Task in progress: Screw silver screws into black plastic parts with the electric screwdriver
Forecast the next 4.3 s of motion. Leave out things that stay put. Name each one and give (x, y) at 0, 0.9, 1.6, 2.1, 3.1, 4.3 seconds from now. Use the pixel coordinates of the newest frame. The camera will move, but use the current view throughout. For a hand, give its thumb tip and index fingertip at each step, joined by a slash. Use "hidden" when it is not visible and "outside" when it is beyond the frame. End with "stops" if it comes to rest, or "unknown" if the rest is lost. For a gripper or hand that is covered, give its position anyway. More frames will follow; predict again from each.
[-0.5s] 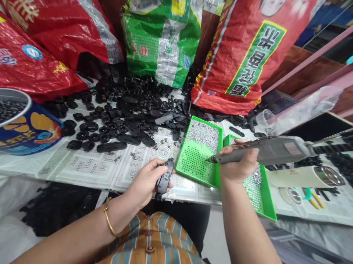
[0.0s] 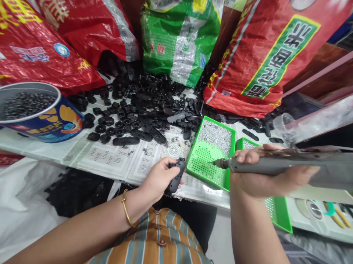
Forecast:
grey electric screwdriver: (295, 166) (254, 153) (239, 173) (269, 171) (318, 168) (298, 173)
oblong black plastic part: (176, 175) (176, 176) (175, 175) (177, 168) (186, 158) (188, 168)
left hand: (180, 168)/(177, 165) (181, 168)/(177, 165) (180, 170)/(178, 165) (182, 160)/(180, 153) (178, 164)/(176, 169) (182, 171)/(179, 175)
right hand: (314, 166)/(265, 147) (260, 152)/(222, 142) (231, 173)/(205, 165) unknown

